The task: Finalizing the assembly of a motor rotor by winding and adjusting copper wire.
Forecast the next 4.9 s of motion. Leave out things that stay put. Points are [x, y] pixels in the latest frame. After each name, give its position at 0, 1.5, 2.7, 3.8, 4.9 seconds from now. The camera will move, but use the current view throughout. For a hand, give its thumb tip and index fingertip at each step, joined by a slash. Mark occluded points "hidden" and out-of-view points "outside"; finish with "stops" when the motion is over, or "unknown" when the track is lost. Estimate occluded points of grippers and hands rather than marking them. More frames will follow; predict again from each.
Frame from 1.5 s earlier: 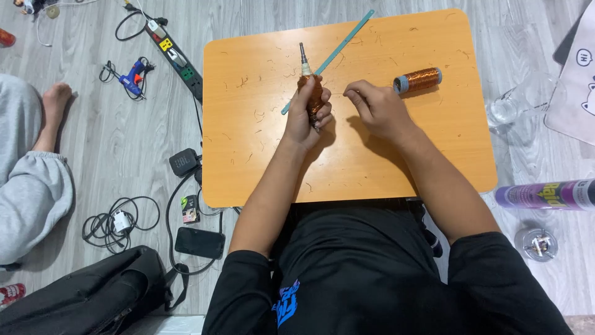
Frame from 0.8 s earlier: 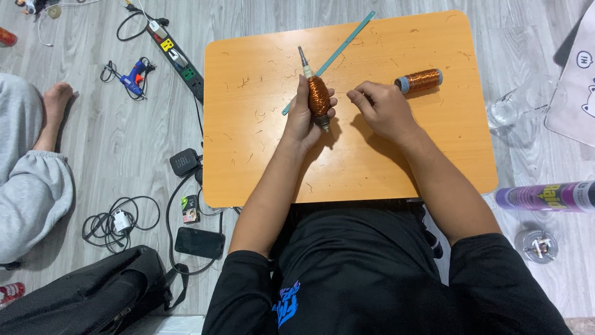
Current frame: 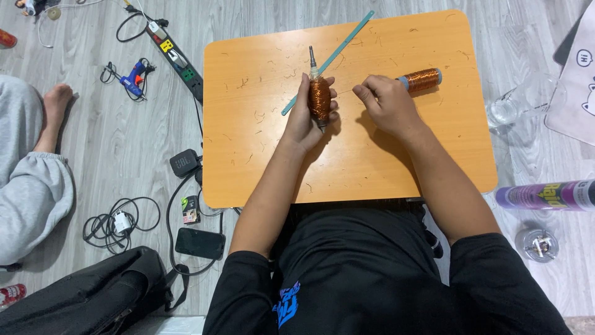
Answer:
copper-wound motor rotor: [319, 97] [328, 101] [326, 96] [328, 96] [339, 89]
left hand: [306, 74]/[332, 81] [314, 78]/[340, 84] [311, 74]/[337, 85] [316, 79]/[338, 81] [331, 86]/[340, 83]
right hand: [352, 85]/[365, 99] [341, 99]/[352, 110] [346, 97]/[358, 109] [348, 95]/[353, 107] [361, 82]/[358, 93]

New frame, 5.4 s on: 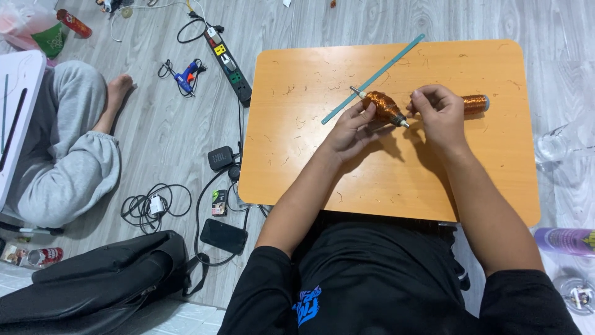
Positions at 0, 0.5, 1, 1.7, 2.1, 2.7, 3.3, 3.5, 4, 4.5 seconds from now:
copper-wound motor rotor: [381, 106] [384, 108] [371, 98] [378, 102] [387, 117] [393, 119] [367, 95] [368, 97] [393, 121] [371, 97]
left hand: [376, 102]/[383, 101] [379, 112]/[381, 97] [375, 104]/[361, 84] [391, 115]/[376, 88] [401, 124]/[397, 101] [391, 122]/[394, 110] [371, 101]/[355, 85] [380, 108]/[359, 86] [395, 135]/[392, 96] [368, 103]/[358, 88]
right hand: [415, 92]/[414, 95] [403, 98]/[398, 102] [387, 123]/[386, 120] [401, 108]/[396, 111] [404, 101]/[410, 104] [402, 100]/[401, 102] [385, 121]/[384, 115] [390, 115]/[391, 113] [405, 105]/[410, 100] [388, 115]/[395, 116]

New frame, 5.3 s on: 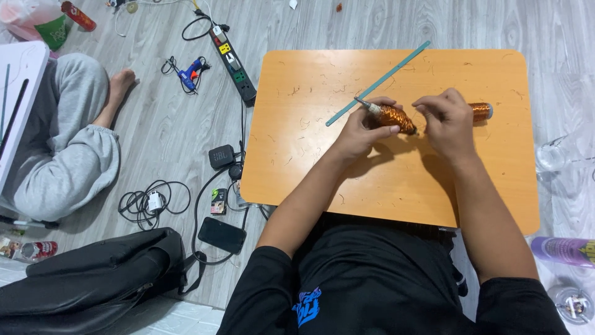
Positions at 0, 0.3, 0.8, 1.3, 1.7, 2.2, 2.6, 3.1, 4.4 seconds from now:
copper-wound motor rotor: [393, 117] [399, 131] [373, 100] [383, 109] [399, 125] [375, 102] [383, 108] [391, 117] [390, 113]
left hand: [399, 138]/[393, 106] [402, 147]/[404, 114] [375, 103]/[362, 86] [396, 121]/[388, 105] [398, 131]/[393, 108] [375, 102]/[363, 89] [394, 116]/[383, 101] [407, 129]/[398, 109] [379, 110]/[379, 97]
right hand: [418, 101]/[415, 102] [409, 106]/[414, 102] [390, 123]/[391, 120] [401, 115]/[398, 116] [414, 103]/[414, 104] [387, 125]/[387, 125] [391, 123]/[393, 125] [415, 108]/[413, 112] [408, 111]/[403, 118]

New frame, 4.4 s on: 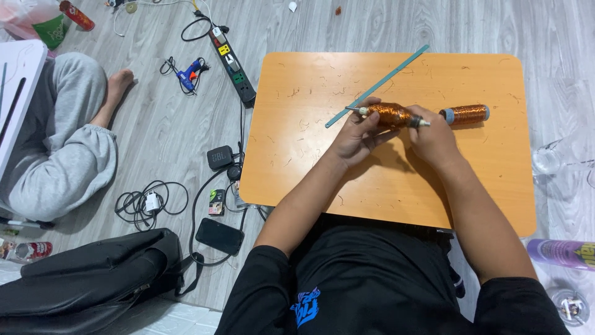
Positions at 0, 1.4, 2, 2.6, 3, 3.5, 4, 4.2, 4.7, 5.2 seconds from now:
copper-wound motor rotor: [390, 115] [387, 114] [398, 133] [384, 106] [384, 108] [402, 140] [373, 100] [381, 108] [397, 138] [381, 110]
spool of copper wire with blue-grey ends: [465, 114] [465, 114] [465, 114] [465, 114] [465, 114] [472, 111] [484, 110] stops
left hand: [379, 112]/[379, 99] [398, 123]/[390, 104] [399, 130]/[399, 114] [376, 108]/[372, 93] [389, 116]/[379, 98] [402, 138]/[405, 118] [369, 103]/[357, 91] [392, 114]/[379, 96] [395, 134]/[397, 118] [368, 103]/[369, 94]
right hand: [406, 114]/[402, 120] [412, 113]/[407, 120] [405, 115]/[410, 122] [391, 124]/[398, 131] [387, 129]/[389, 125] [402, 116]/[407, 115] [388, 133]/[390, 137] [392, 126]/[391, 122] [400, 120]/[409, 123] [402, 118]/[401, 114]

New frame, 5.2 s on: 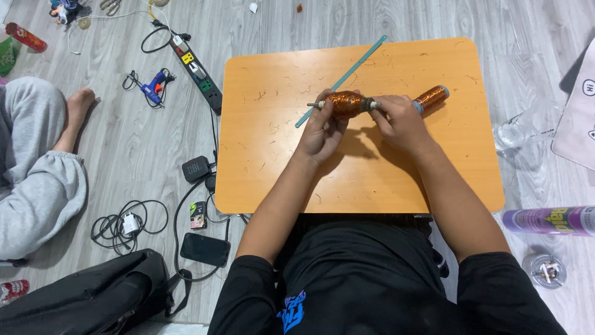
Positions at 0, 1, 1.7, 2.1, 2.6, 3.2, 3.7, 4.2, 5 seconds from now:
copper-wound motor rotor: [346, 104] [318, 94] [319, 101] [329, 106] [321, 101] [319, 100] [319, 101] [323, 104] [331, 105]
thin loose copper wire strand: hidden [386, 88] [397, 102] [392, 122] [384, 113] [362, 116] [360, 128] [380, 98] [380, 92]
left hand: [332, 99]/[333, 89] [299, 93]/[308, 86] [302, 97]/[309, 88] [313, 100]/[318, 93] [305, 98]/[309, 89] [303, 98]/[308, 89] [300, 97]/[307, 87] [305, 99]/[312, 90] [315, 98]/[318, 91]
right hand: [369, 110]/[367, 106] [427, 72]/[436, 66] [437, 93]/[448, 77] [455, 61]/[464, 57] [460, 65]/[425, 73] [392, 104]/[384, 83] [366, 128]/[361, 122] [387, 93]/[385, 91] [385, 91]/[388, 90]

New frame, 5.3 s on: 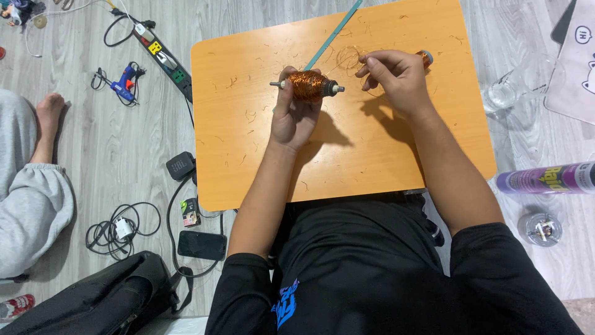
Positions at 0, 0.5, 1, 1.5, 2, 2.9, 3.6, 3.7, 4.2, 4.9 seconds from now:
copper-wound motor rotor: [307, 86] [308, 86] [312, 87] [316, 83] [319, 84] [324, 86] [317, 80] [315, 79] [306, 72] [330, 86]
thin loose copper wire strand: [352, 61] [357, 64] [354, 66] [356, 58] [358, 62] [371, 74] [366, 118] [368, 116] [346, 95] hidden
left hand: [289, 82]/[291, 73] [292, 82]/[291, 73] [295, 82]/[295, 74] [299, 80]/[297, 70] [304, 79]/[301, 73] [309, 81]/[306, 73] [300, 82]/[301, 72] [295, 75]/[296, 65] [289, 77]/[285, 69] [322, 80]/[322, 65]
right hand: [369, 60]/[361, 60] [361, 67]/[363, 64] [369, 59]/[363, 63] [366, 62]/[368, 60] [373, 57]/[372, 61] [377, 58]/[384, 58] [359, 85]/[352, 78] [355, 89]/[345, 83] [352, 85]/[341, 80] [341, 98]/[347, 95]

